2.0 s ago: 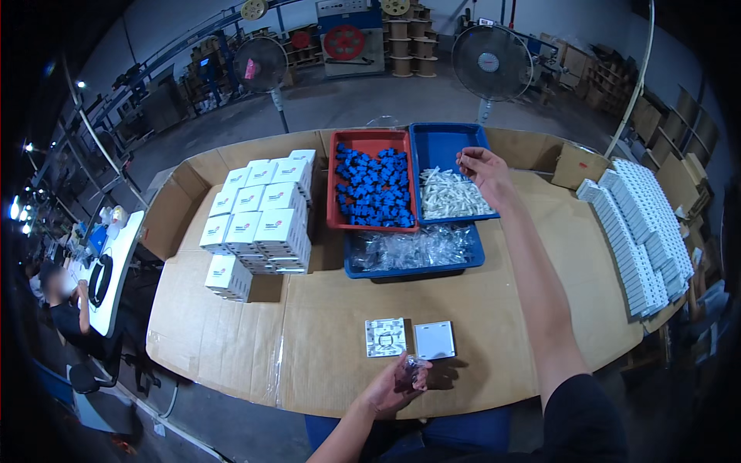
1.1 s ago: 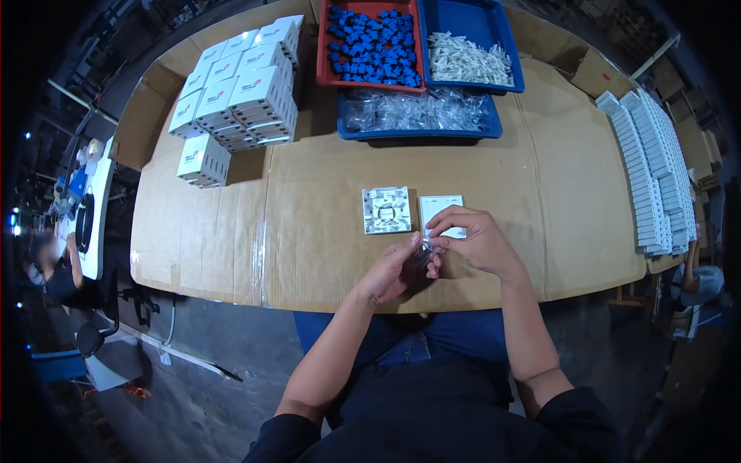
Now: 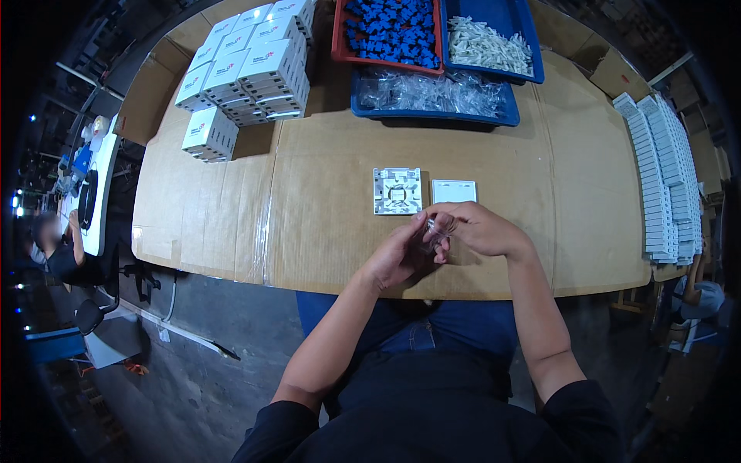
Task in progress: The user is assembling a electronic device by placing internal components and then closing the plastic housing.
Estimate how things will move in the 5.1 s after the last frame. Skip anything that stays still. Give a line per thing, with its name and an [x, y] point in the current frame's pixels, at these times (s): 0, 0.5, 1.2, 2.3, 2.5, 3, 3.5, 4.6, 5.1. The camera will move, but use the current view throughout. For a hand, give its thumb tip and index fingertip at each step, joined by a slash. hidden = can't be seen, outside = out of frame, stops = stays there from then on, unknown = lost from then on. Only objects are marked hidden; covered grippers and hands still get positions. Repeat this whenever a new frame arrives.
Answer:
small white wall plug: hidden hidden hidden [531, 53] [498, 145] [445, 224] hidden hidden hidden
right hand: [432, 222]/[422, 228] [519, 66]/[514, 62] [521, 42]/[518, 38] [534, 52]/[527, 50] [496, 146]/[494, 141] [454, 224]/[453, 219] [440, 237]/[431, 243] [438, 228]/[423, 224] [484, 109]/[475, 112]

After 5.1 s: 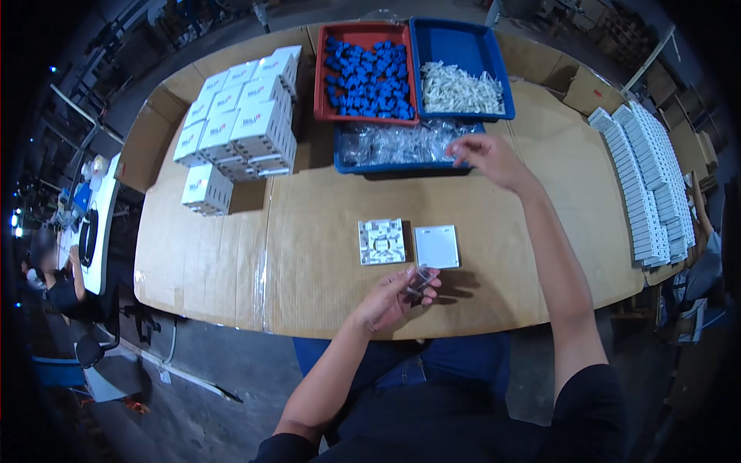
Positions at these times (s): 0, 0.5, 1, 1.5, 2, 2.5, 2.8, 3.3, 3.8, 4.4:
small metal screw: hidden hidden hidden [484, 55] [434, 249] [419, 267] hidden hidden hidden hidden
right hand: [458, 151]/[450, 155] [474, 70]/[471, 66] [464, 77]/[463, 75] [492, 59]/[488, 55] [440, 244]/[438, 239] [429, 272]/[425, 267] [422, 275]/[417, 277] [415, 276]/[408, 280] [464, 160]/[460, 162] [473, 86]/[467, 79]

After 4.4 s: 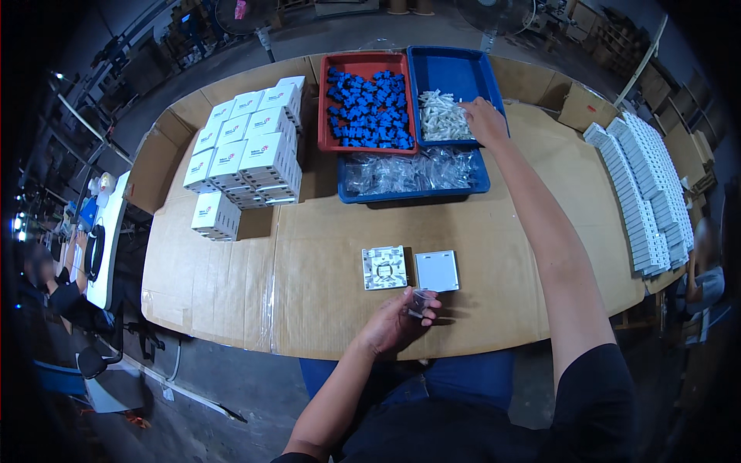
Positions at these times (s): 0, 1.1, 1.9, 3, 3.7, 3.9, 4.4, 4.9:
small white wall plug: [461, 104] [440, 269] [420, 291] hidden hidden hidden hidden hidden
thin translucent splice sleeve: hidden hidden hidden hidden [486, 108] [495, 109] [448, 247] [424, 288]
right hand: [468, 113]/[462, 106] [447, 262]/[445, 257] [430, 301]/[423, 297] [472, 170]/[467, 168] [486, 116]/[486, 106] [500, 105]/[498, 101] [464, 234]/[462, 227] [434, 290]/[432, 284]

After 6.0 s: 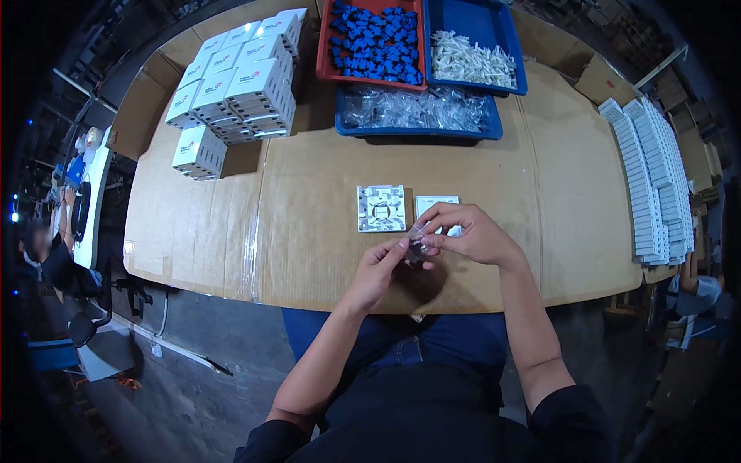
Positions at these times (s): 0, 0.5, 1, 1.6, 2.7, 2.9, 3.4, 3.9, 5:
small clear plastic bag: [417, 244] [418, 248] [416, 248] [414, 249] [413, 252] [412, 252] [403, 249] [407, 243] [394, 240]
left hand: [403, 239]/[423, 242] [410, 244]/[406, 235] [404, 241]/[404, 236] [402, 244]/[401, 240] [405, 246]/[404, 245] [404, 244]/[405, 244] [383, 244]/[401, 247] [390, 243]/[391, 241] [388, 248]/[387, 232]
right hand: [428, 242]/[422, 239] [424, 241]/[425, 213] [425, 240]/[424, 233] [423, 240]/[421, 236] [422, 243]/[419, 241] [426, 241]/[420, 239] [425, 239]/[414, 238] [419, 254]/[416, 232] [414, 251]/[411, 240]

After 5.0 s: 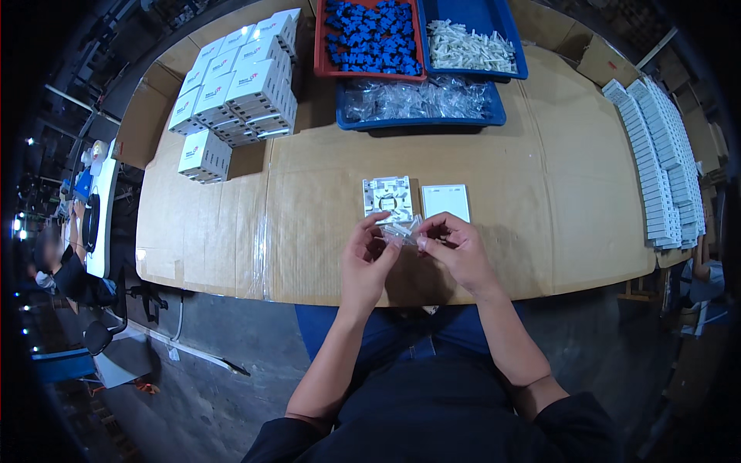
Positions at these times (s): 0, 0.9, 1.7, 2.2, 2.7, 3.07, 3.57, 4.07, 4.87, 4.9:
small clear plastic bag: [401, 231] [400, 226] [402, 233] [400, 234] [402, 234] [396, 232] [397, 212] [388, 207] stops
left hand: [395, 239]/[394, 224] [389, 238]/[384, 217] [390, 245]/[385, 222] [392, 244]/[392, 223] [389, 241]/[391, 227] [386, 239]/[388, 221] [388, 228]/[390, 208] [378, 209]/[378, 196] [371, 228]/[374, 208] [371, 230]/[375, 209]
right hand: [421, 241]/[419, 231] [419, 234]/[418, 222] [420, 240]/[417, 228] [417, 240]/[415, 227] [421, 238]/[417, 228] [417, 240]/[413, 228] [417, 213]/[413, 203] [403, 201]/[402, 192] [405, 208]/[405, 204] [405, 208]/[405, 205]

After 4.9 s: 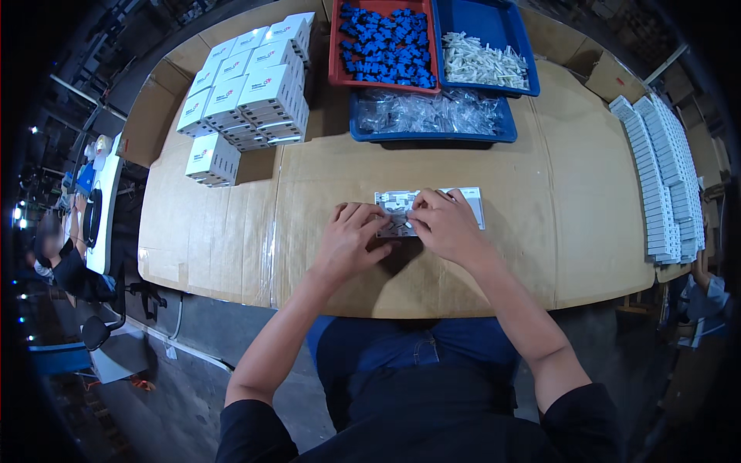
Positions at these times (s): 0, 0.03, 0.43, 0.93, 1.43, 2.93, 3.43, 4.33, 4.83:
blue fiber adapter: hidden hidden hidden hidden hidden [526, 117] [508, 176] [390, 202] [387, 204]
left hand: [381, 240]/[385, 221] [381, 243]/[386, 222] [381, 249]/[389, 223] [391, 251]/[389, 223] [403, 252]/[383, 201] [394, 246]/[377, 203] [395, 245]/[377, 199] [394, 244]/[376, 193] [396, 243]/[377, 191]
right hand: [416, 222]/[415, 218] [416, 222]/[416, 218] [418, 222]/[417, 219] [423, 191]/[424, 190] [373, 8]/[375, 7] [520, 139]/[546, 124] [537, 179]/[514, 151] [392, 212]/[390, 195] [395, 213]/[392, 198]

